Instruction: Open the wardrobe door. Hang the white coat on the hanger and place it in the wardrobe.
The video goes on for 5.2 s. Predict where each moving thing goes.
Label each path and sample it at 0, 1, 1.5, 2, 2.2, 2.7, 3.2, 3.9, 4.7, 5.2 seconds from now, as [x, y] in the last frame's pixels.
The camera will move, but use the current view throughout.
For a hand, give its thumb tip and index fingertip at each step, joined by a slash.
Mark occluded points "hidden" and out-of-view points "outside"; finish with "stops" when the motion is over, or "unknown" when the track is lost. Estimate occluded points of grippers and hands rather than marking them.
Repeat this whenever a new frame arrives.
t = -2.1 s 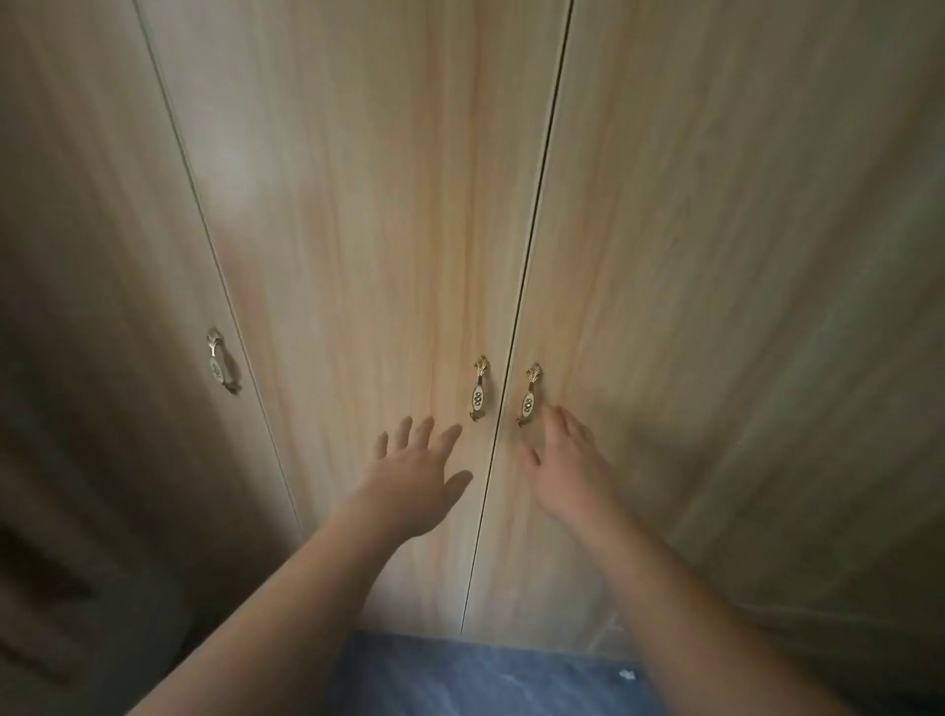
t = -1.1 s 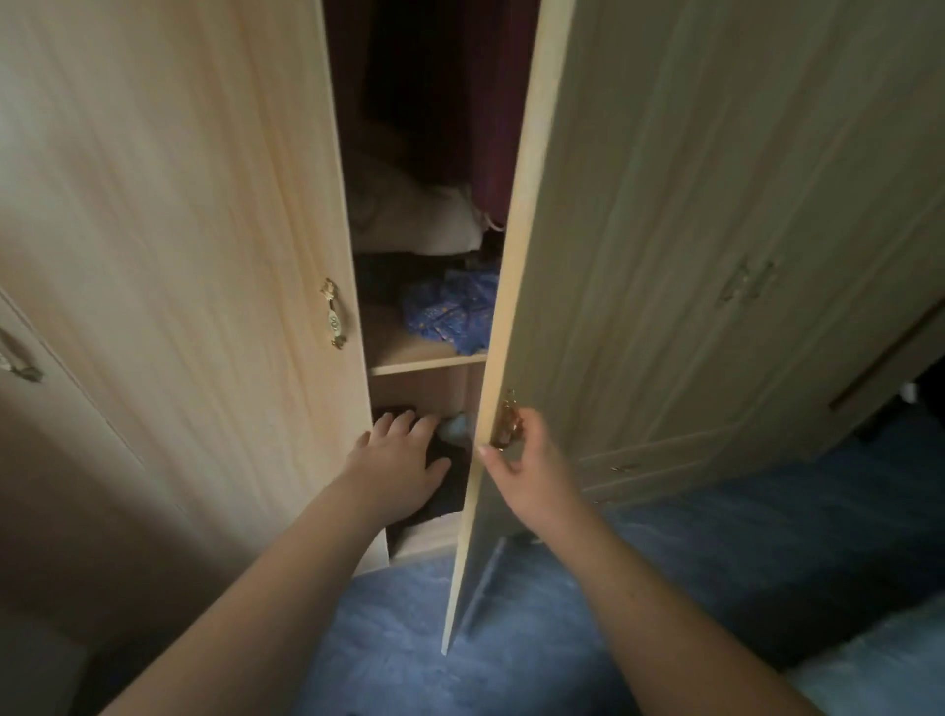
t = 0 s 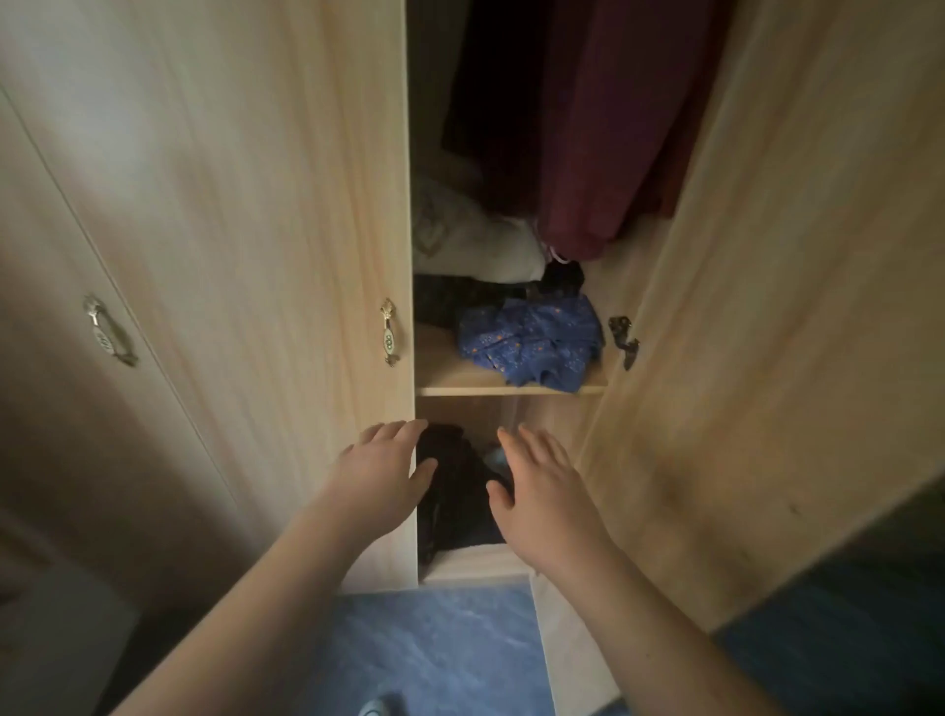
light wooden wardrobe door: [258, 295] [246, 307] outside outside outside hidden hidden hidden hidden hidden
left hand: [432, 454]/[423, 414] [363, 432]/[350, 389] [16, 701]/[0, 596] outside outside unknown
right hand: [490, 479]/[503, 426] [431, 480]/[440, 425] outside/[216, 601] outside outside unknown

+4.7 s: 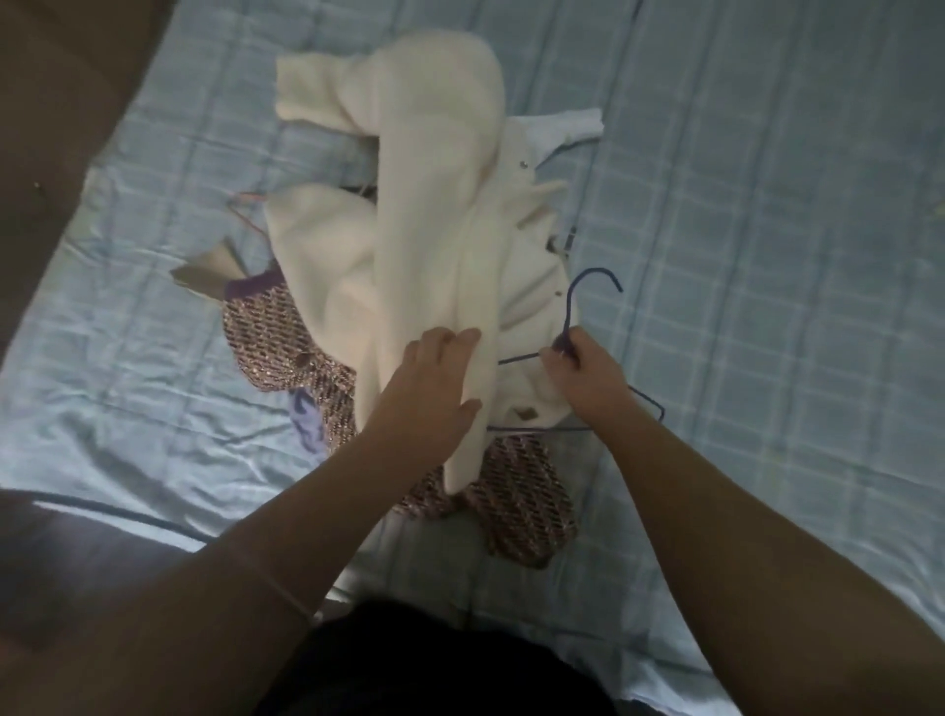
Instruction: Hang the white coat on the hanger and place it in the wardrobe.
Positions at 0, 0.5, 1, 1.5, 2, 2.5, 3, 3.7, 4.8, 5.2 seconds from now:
white buttoned coat: [428, 251] [411, 264] [406, 274] [410, 287] [405, 300] [400, 289] [399, 286] [616, 423] outside outside
purple hanger: [561, 376] [487, 313] [358, 278] [359, 269] [341, 286] [303, 260] [271, 202] hidden hidden hidden
left hand: [475, 402]/[470, 330] [397, 375]/[362, 318] [287, 350]/[269, 303] [284, 323]/[279, 295] [251, 342]/[250, 299] [223, 329]/[213, 282] [123, 330]/[101, 245] unknown
right hand: [543, 351]/[555, 360] [461, 299]/[477, 321] [511, 254]/[497, 214] [479, 204]/[468, 203] [483, 241]/[477, 205] [457, 142]/[454, 151] outside unknown

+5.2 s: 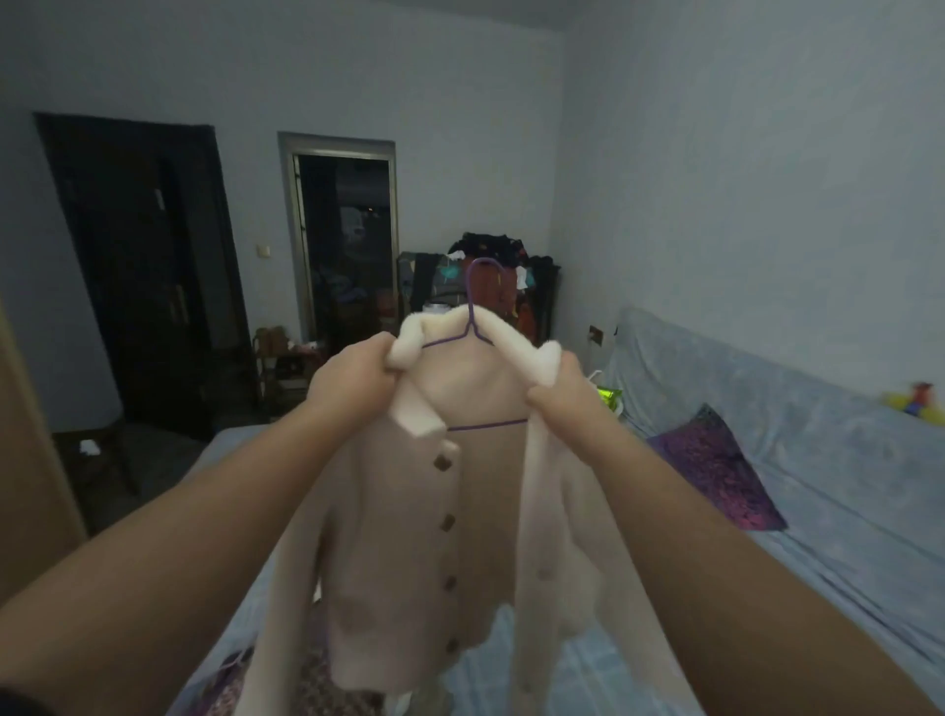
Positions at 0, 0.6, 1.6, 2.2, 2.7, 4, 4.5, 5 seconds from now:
white buttoned coat: [458, 509] [421, 488] [399, 500] [369, 526] outside hidden hidden hidden
purple hanger: [472, 362] [456, 355] [404, 385] [300, 437] outside hidden hidden hidden
left hand: [397, 366]/[396, 364] [383, 357]/[388, 343] [380, 370]/[376, 346] [304, 430]/[291, 416] outside unknown
right hand: [531, 393]/[551, 353] [500, 376]/[505, 325] [435, 390]/[446, 396] [350, 414]/[329, 382] outside unknown

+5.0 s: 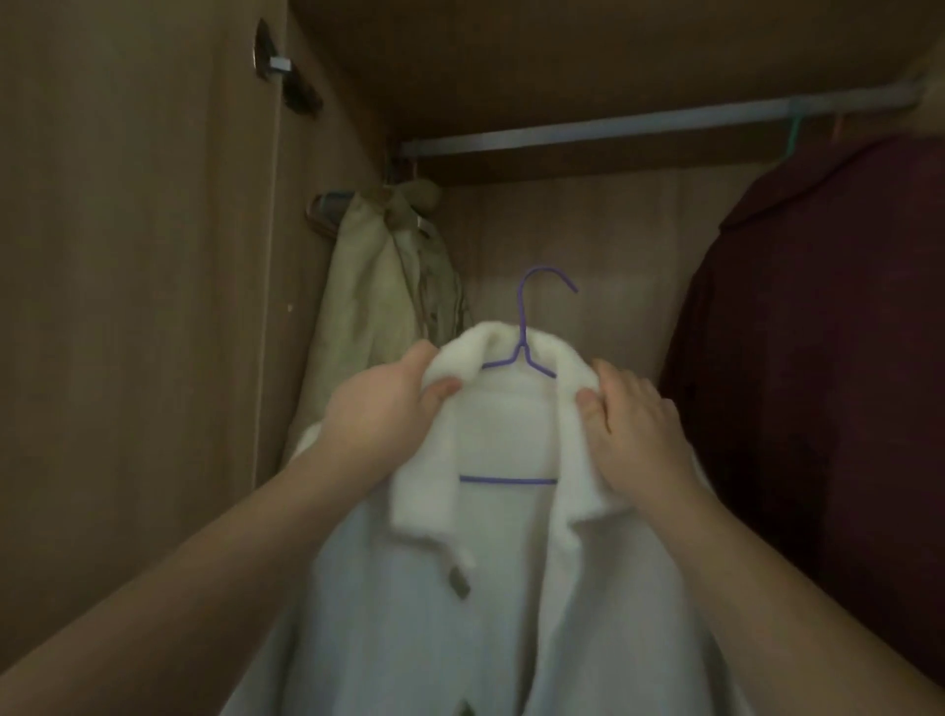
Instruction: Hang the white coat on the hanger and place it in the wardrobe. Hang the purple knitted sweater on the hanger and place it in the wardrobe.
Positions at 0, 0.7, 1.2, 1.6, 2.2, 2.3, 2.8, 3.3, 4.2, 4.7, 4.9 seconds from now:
white buttoned coat: [495, 568] [434, 330] [432, 297] [435, 330] [402, 386] [402, 386] [402, 386] hidden hidden hidden hidden
purple hanger: [520, 384] [467, 220] [464, 194] [466, 224] [466, 224] [466, 224] hidden hidden hidden hidden hidden
left hand: [457, 378]/[431, 368] [433, 199]/[405, 202] [438, 175]/[415, 175] [440, 215]/[427, 189] [492, 456]/[493, 406] [521, 522]/[521, 465] unknown
right hand: [587, 392]/[596, 371] [473, 278]/[480, 241] [453, 239]/[458, 211] [462, 282]/[465, 254] [530, 454]/[544, 408] [561, 512]/[577, 460] unknown

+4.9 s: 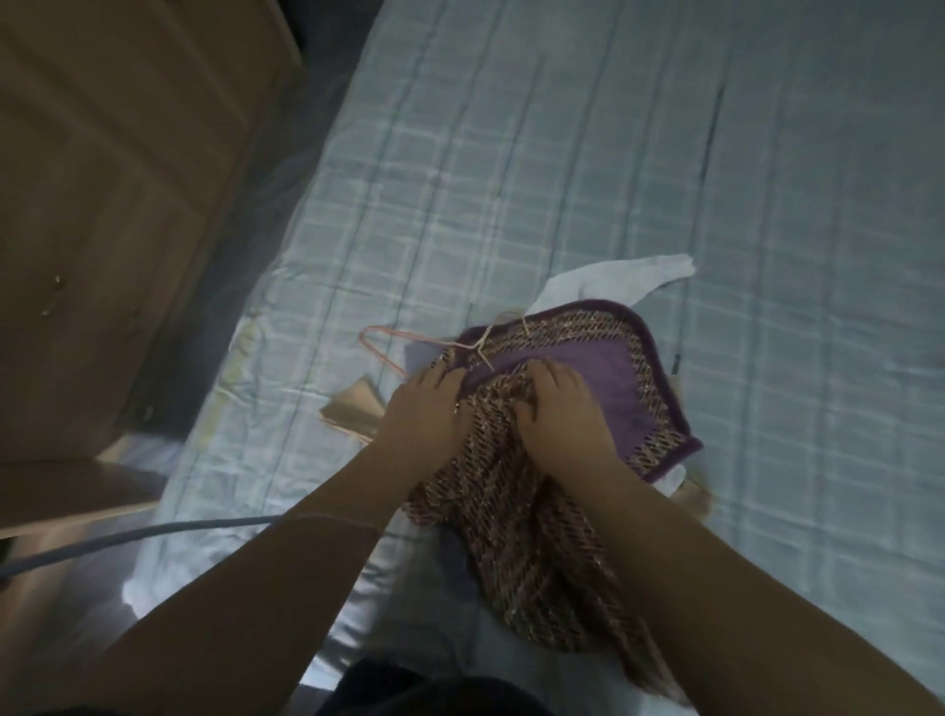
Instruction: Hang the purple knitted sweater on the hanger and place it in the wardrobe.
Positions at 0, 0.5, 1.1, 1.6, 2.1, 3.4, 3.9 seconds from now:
purple knitted sweater: [524, 450] [533, 449] [522, 459] [513, 510] [521, 568] [482, 509] [488, 539]
pink wire hanger: [455, 354] [455, 354] [442, 379] [408, 449] [395, 518] [342, 480] [346, 438]
left hand: [468, 404]/[459, 367] [478, 413]/[478, 386] [424, 470]/[425, 470] [428, 570]/[408, 550] [413, 653]/[405, 634] [331, 556]/[324, 549] [315, 557]/[305, 554]
right hand: [525, 400]/[536, 364] [506, 398]/[523, 378] [468, 461]/[475, 450] [411, 619]/[397, 566] outside/[385, 678] [417, 410]/[408, 402] [444, 363]/[449, 364]

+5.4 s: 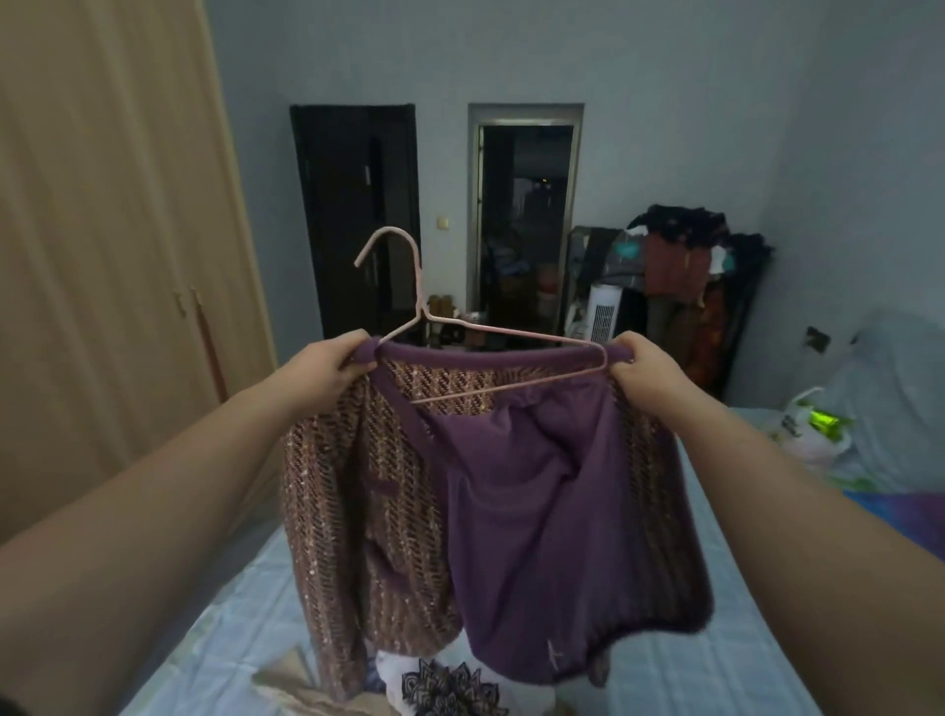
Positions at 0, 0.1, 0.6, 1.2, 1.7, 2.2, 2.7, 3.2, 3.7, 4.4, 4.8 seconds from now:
purple knitted sweater: [480, 502] [477, 497] [478, 498] [501, 481] [513, 491] [386, 551] [51, 649] outside hidden hidden hidden
pink wire hanger: [440, 343] [445, 342] [474, 335] [516, 314] [514, 321] [342, 354] outside outside hidden hidden hidden
left hand: [375, 361]/[379, 357] [381, 355]/[387, 352] [401, 329]/[407, 332] [456, 325]/[453, 343] [451, 337]/[455, 342] [285, 387]/[262, 380] outside unknown
right hand: [611, 364]/[605, 360] [625, 356]/[615, 352] [628, 352]/[620, 352] [529, 435]/[538, 421] [587, 345]/[593, 301] [408, 357]/[410, 354] [81, 403]/[102, 401] outside unknown

